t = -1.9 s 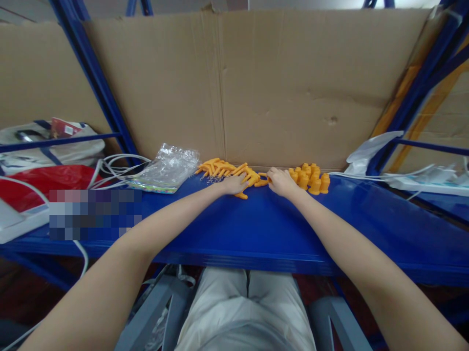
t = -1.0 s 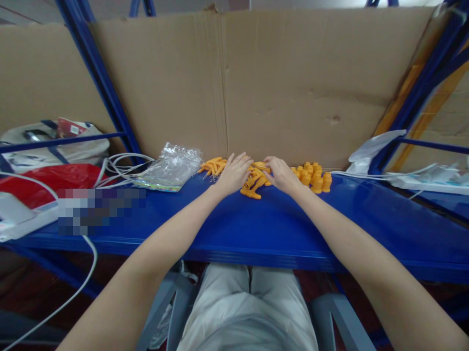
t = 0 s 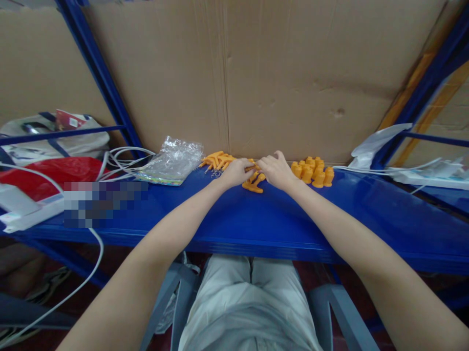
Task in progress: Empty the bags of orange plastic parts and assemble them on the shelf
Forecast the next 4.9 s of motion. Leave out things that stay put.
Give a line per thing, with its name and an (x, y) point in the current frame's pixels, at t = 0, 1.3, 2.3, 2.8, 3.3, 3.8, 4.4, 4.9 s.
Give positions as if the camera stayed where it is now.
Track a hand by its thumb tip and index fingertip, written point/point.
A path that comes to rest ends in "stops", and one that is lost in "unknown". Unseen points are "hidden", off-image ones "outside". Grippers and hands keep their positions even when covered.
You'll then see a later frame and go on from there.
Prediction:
orange T-handle corkscrew: (248, 169) (242, 166) (234, 151) (238, 150) (231, 158) hidden hidden hidden
orange plastic corkscrew sleeve: (262, 168) (303, 168) (302, 169) hidden hidden hidden hidden hidden
orange T-handle corkscrew: hidden hidden hidden hidden hidden (246, 163) (242, 146) (255, 142)
orange plastic corkscrew sleeve: hidden hidden hidden hidden hidden hidden (250, 146) (264, 142)
left hand: (253, 170)/(255, 172) (250, 170)/(246, 174) (236, 155)/(238, 151) (238, 152)/(245, 149) (235, 168)/(242, 160) (250, 169)/(250, 168) (244, 143)/(247, 148) (257, 140)/(258, 143)
right hand: (259, 167)/(256, 168) (298, 171)/(298, 168) (299, 161)/(298, 162) (266, 181)/(257, 174) (266, 183)/(257, 176) (266, 183)/(257, 176) (266, 182)/(258, 176) (268, 160)/(268, 142)

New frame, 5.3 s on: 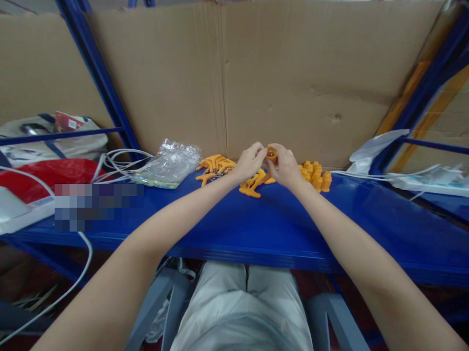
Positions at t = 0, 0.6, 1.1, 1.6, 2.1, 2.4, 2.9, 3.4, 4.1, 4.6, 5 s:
orange T-handle corkscrew: (261, 153) (250, 168) (247, 173) (245, 171) (242, 175) (240, 175) (237, 173) (229, 161) (231, 162) (233, 163) (232, 149)
orange plastic corkscrew sleeve: (271, 154) (260, 166) (258, 173) (258, 170) (258, 169) (257, 170) (287, 156) (290, 175) (310, 186) stops
left hand: (263, 150)/(264, 157) (245, 171)/(248, 172) (246, 178)/(246, 181) (251, 172)/(248, 177) (254, 170)/(250, 176) (252, 174)/(244, 178) (245, 169)/(242, 172) (236, 162)/(237, 161) (237, 165)/(238, 162) (236, 166)/(238, 162) (233, 159)/(236, 154)
right hand: (267, 157)/(263, 144) (258, 169)/(255, 162) (255, 177)/(253, 176) (258, 166)/(252, 168) (259, 166)/(252, 168) (258, 171)/(250, 170) (284, 156)/(281, 153) (288, 175)/(284, 172) (307, 186)/(307, 186) (301, 182)/(306, 180) (303, 168)/(303, 165)

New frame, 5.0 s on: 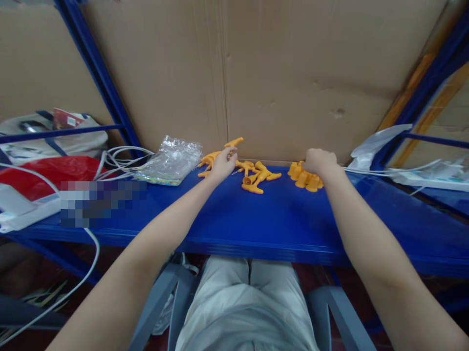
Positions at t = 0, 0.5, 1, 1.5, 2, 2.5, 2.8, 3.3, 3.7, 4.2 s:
orange T-handle corkscrew: (234, 145) (235, 149) (233, 156) hidden hidden hidden hidden hidden hidden hidden
orange T-handle corkscrew: (253, 188) (253, 188) (253, 188) (253, 188) (263, 183) (269, 173) (270, 156) (254, 164) (252, 166) (249, 164)
orange plastic corkscrew sleeve: hidden hidden hidden hidden (271, 174) (279, 166) (282, 159) (268, 167) (264, 170) (263, 169)
left hand: (235, 155)/(238, 150) (235, 160)/(238, 152) (238, 167)/(235, 159) (238, 166)/(235, 157) (242, 166)/(242, 164) (240, 167)/(243, 167) (239, 159)/(244, 159) (254, 170)/(257, 164) (249, 170)/(254, 168) (247, 170)/(251, 171)
right hand: (305, 164)/(305, 161) (275, 178)/(270, 174) (271, 183)/(263, 174) (267, 181)/(255, 176) (270, 176)/(260, 175) (277, 165)/(268, 166) (281, 159)/(275, 159) (266, 167)/(263, 168) (260, 171)/(259, 168) (261, 171)/(261, 168)

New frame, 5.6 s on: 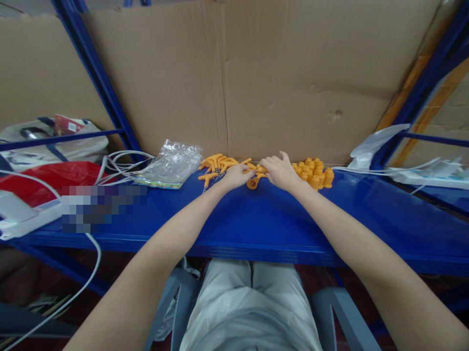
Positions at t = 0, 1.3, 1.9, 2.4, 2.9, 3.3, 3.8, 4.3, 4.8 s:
orange T-handle corkscrew: (248, 171) (238, 166) (243, 164) (237, 167) (235, 162) (235, 159) (240, 153) (235, 162) hidden
orange plastic corkscrew sleeve: (262, 170) (290, 176) (321, 173) (328, 184) stops
left hand: (254, 170)/(251, 177) (245, 167)/(241, 168) (244, 167)/(240, 172) (236, 169)/(241, 167) (234, 169)/(242, 167) (239, 166)/(241, 166) (243, 164)/(246, 159) (238, 169)/(243, 162) (236, 162)/(242, 161)
right hand: (266, 170)/(259, 168) (290, 175)/(287, 174) (313, 177)/(316, 178) (325, 183)/(330, 183) unknown

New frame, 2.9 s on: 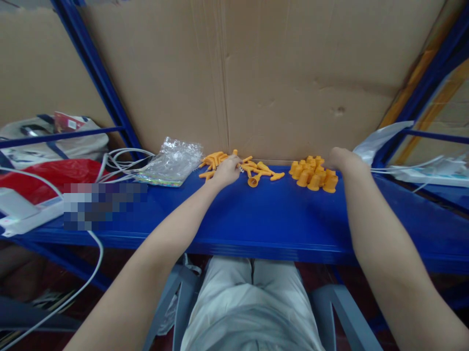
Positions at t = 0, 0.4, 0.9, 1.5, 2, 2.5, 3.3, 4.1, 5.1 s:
orange T-handle corkscrew: (236, 160) (236, 157) (241, 151) (236, 160) hidden hidden hidden hidden hidden
orange T-handle corkscrew: hidden hidden hidden hidden hidden (272, 175) (272, 172) (257, 172) (262, 152)
orange plastic corkscrew sleeve: (254, 181) (254, 181) (254, 181) (254, 181) (254, 181) (262, 185) (262, 180) (265, 174) (261, 176)
left hand: (235, 167)/(242, 165) (239, 163)/(242, 164) (244, 162)/(247, 157) (238, 167)/(244, 160) (237, 160)/(242, 159) (239, 174)/(249, 175) (245, 167)/(252, 164) (250, 176)/(254, 173) (258, 173)/(264, 167)

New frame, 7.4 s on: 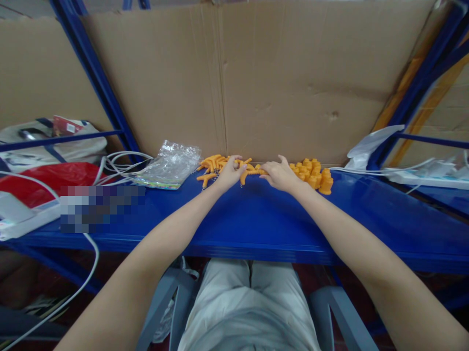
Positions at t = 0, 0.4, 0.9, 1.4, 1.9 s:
left hand: (245, 165)/(244, 160) (248, 168)/(241, 157) (249, 176)/(253, 161) (247, 169)/(248, 163) (242, 173)/(244, 156)

